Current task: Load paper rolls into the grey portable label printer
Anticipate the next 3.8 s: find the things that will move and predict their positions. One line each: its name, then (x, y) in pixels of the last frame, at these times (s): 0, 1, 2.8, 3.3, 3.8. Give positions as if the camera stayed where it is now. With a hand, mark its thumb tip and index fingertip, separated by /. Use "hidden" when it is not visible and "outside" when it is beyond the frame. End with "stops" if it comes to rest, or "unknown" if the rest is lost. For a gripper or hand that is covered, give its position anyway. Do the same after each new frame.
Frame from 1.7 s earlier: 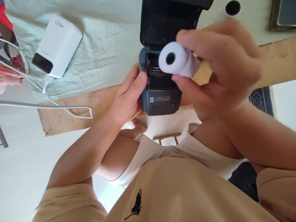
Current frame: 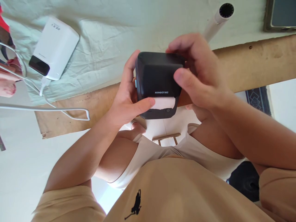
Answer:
left hand: (152, 99)/(142, 53) (151, 69)/(159, 60) unknown
right hand: (171, 76)/(168, 59) (163, 83)/(159, 54) (171, 77)/(156, 53) (167, 79)/(158, 48) (167, 83)/(160, 58)

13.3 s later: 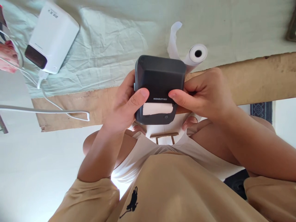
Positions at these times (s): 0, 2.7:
left hand: (142, 82)/(153, 73) (124, 68)/(145, 72)
right hand: (165, 91)/(200, 100) (167, 101)/(185, 106)

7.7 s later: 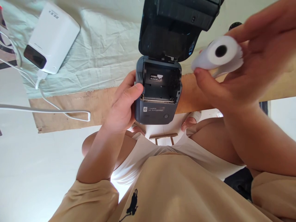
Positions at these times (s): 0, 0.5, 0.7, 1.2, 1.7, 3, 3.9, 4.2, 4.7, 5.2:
right hand: (192, 71)/(212, 29) (174, 82)/(166, 75) (173, 79)/(166, 81) (158, 110)/(161, 101) (208, 70)/(210, 61) (166, 101)/(168, 65) (167, 102)/(168, 65) (166, 103)/(168, 65) (166, 102)/(167, 65) (166, 99)/(165, 66)

